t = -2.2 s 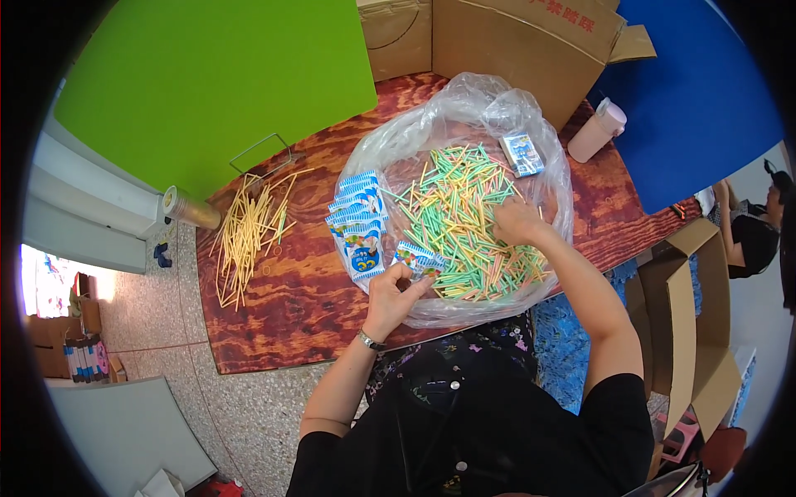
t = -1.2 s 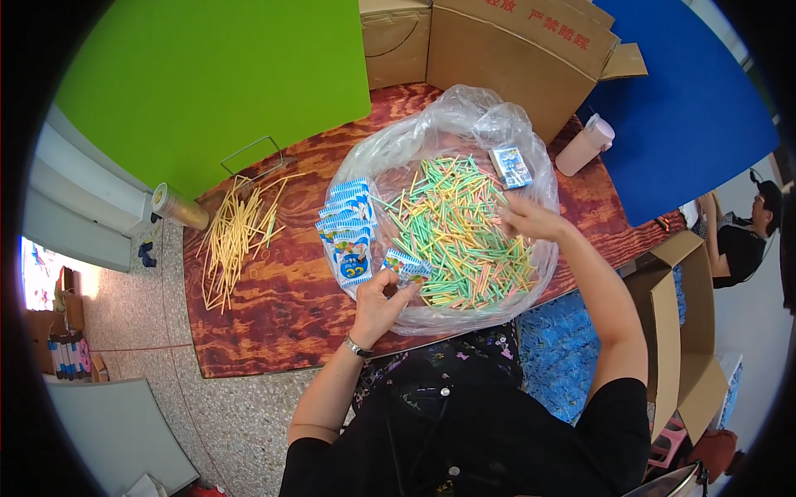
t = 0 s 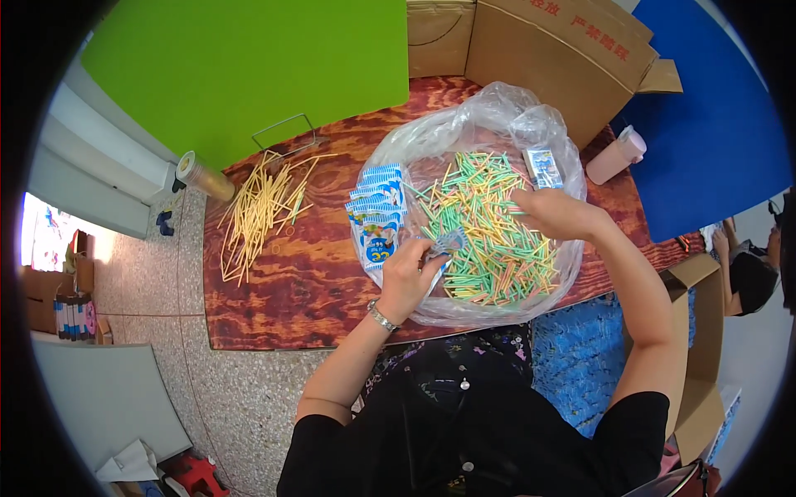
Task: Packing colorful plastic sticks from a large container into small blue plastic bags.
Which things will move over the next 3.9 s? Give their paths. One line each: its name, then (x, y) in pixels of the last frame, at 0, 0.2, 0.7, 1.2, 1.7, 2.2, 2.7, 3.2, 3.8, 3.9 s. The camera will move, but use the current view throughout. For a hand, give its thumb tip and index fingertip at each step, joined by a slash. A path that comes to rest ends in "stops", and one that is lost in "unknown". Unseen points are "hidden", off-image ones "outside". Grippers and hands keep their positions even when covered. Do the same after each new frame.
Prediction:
small blue printed plastic bag: (444, 245) (449, 242) (441, 239) (459, 249) (451, 231) (369, 250) (382, 245) stops
bunch of colorful plastic sticks: (517, 206) (473, 221) (461, 232) (477, 241) (456, 226) hidden hidden hidden hidden hidden
left hand: (443, 259)/(430, 248) (448, 255)/(436, 243) (446, 253)/(432, 240) (445, 262)/(448, 240) (462, 255)/(448, 224) (381, 260)/(367, 244) (387, 242)/(373, 220) (417, 267)/(414, 265) (438, 279)/(418, 283) (439, 279)/(419, 282)
right hand: (522, 221)/(517, 206) (493, 237)/(478, 214) (482, 237)/(456, 209) (494, 248)/(447, 210) (487, 238)/(451, 185) (436, 249)/(438, 231) (449, 248)/(446, 244) (450, 257)/(449, 246) (506, 202)/(496, 187) (516, 187)/(506, 171)

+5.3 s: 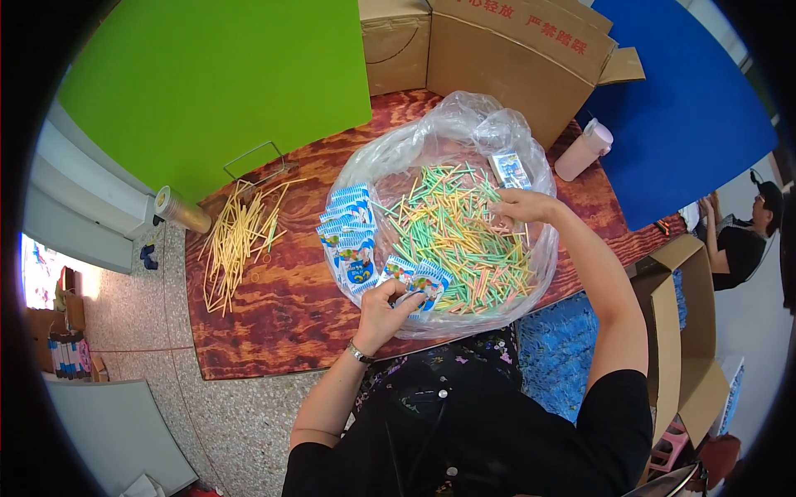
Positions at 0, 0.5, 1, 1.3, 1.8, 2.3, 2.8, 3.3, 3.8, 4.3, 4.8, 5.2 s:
small blue printed plastic bag: (399, 275) (398, 275) (399, 273) (398, 274) (399, 274) (399, 273) (403, 270) (405, 264) (406, 270) (412, 270) (419, 270) (395, 254)
bunch of colorful plastic sticks: hidden hidden hidden (494, 218) (495, 217) (504, 231) (483, 221) (429, 249) (438, 260) (434, 257) (422, 262) hidden
left hand: (419, 297)/(408, 299) (425, 299)/(412, 300) (417, 298)/(406, 299) (420, 296)/(407, 297) (417, 294)/(406, 295) (417, 291)/(409, 290) (413, 278)/(394, 283) (410, 271)/(393, 271) (389, 278)/(392, 273) (395, 281)/(396, 274) (409, 277)/(407, 260) (403, 265)/(401, 254)
right hand: (492, 209)/(500, 216) (515, 230)/(516, 229) (515, 235)/(516, 234) (497, 222)/(505, 216) (505, 218)/(503, 210) (510, 233)/(511, 232) (488, 232)/(495, 223) (449, 256)/(453, 244) (448, 274)/(469, 261) (456, 268)/(462, 249) (444, 272)/(443, 244) (420, 263)/(389, 231)

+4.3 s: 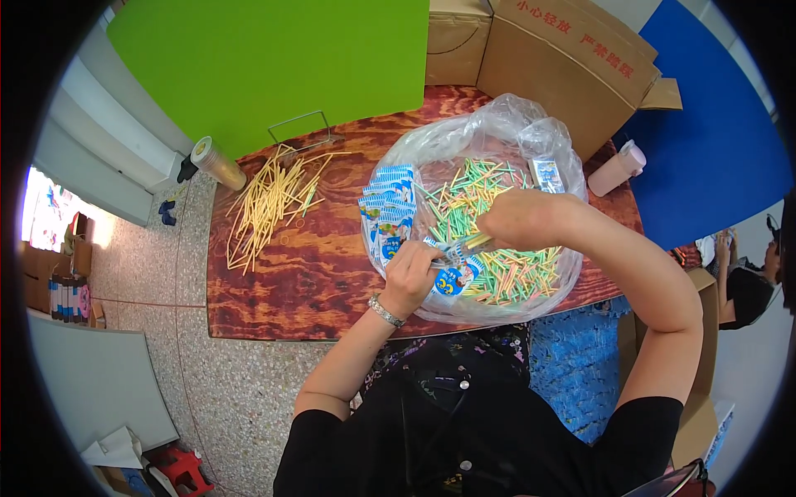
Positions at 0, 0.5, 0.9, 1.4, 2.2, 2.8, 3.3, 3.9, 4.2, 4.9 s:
small blue printed plastic bag: (449, 252) (456, 253) (435, 233) (391, 244) stops
small blue printed plastic bag: (455, 276) (455, 276) (455, 276) (455, 276) (441, 273) (447, 277) (426, 268) (432, 266) stops
bunch of colorful plastic sticks: hidden hidden hidden hidden hidden hidden hidden (514, 220) (519, 216) (540, 217)
left hand: (431, 260)/(435, 253) (446, 258)/(448, 240) (441, 246)/(441, 235) (380, 247)/(377, 245) (439, 281)/(433, 278) (445, 284)/(434, 281) (430, 272)/(420, 270) (437, 272)/(430, 271) (439, 273)/(432, 269) (440, 270)/(438, 264)
right hand: (495, 254)/(502, 237) (485, 255)/(487, 229) (461, 245)/(438, 208) (465, 243)/(473, 236) (455, 269)/(459, 264) (479, 264)/(473, 252) (498, 248)/(504, 228) (514, 230)/(519, 226) (518, 228)/(509, 221) (534, 225)/(531, 221)

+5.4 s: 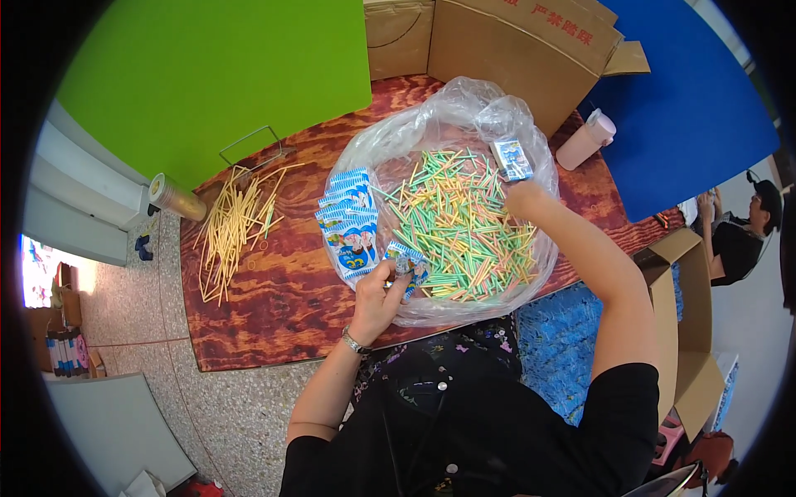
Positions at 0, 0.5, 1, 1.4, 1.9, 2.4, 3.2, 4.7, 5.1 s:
small blue printed plastic bag: (402, 267) (404, 269) (417, 256) (412, 247) (427, 252) (449, 255) (427, 260) (412, 252) (415, 254)
bunch of colorful plastic sticks: (509, 209) (514, 214) (486, 203) (449, 220) (460, 203) (464, 201) (521, 219) (439, 230) (433, 251)
left hand: (408, 279)/(404, 269) (408, 279)/(407, 267) (412, 263)/(408, 254) (405, 257)/(401, 249) (419, 257)/(421, 245) (441, 258)/(445, 243) (429, 263)/(426, 258) (419, 265)/(404, 255) (404, 265)/(401, 249)
right hand: (513, 213)/(516, 210) (521, 215)/(523, 215) (493, 218)/(491, 221) (465, 234)/(460, 227) (457, 212)/(455, 210) (465, 211)/(463, 204) (532, 221)/(534, 221) (442, 248)/(447, 235) (453, 255)/(456, 246)

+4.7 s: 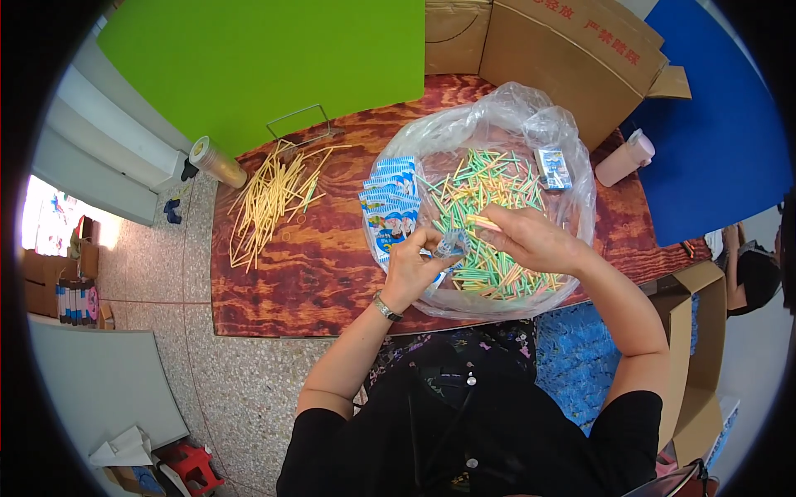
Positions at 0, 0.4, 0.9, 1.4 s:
bunch of colorful plastic sticks: (483, 222) (473, 243) (457, 243) hidden
left hand: (455, 256)/(442, 244) (441, 255)/(440, 238) (449, 256)/(451, 234) (468, 256)/(461, 236)

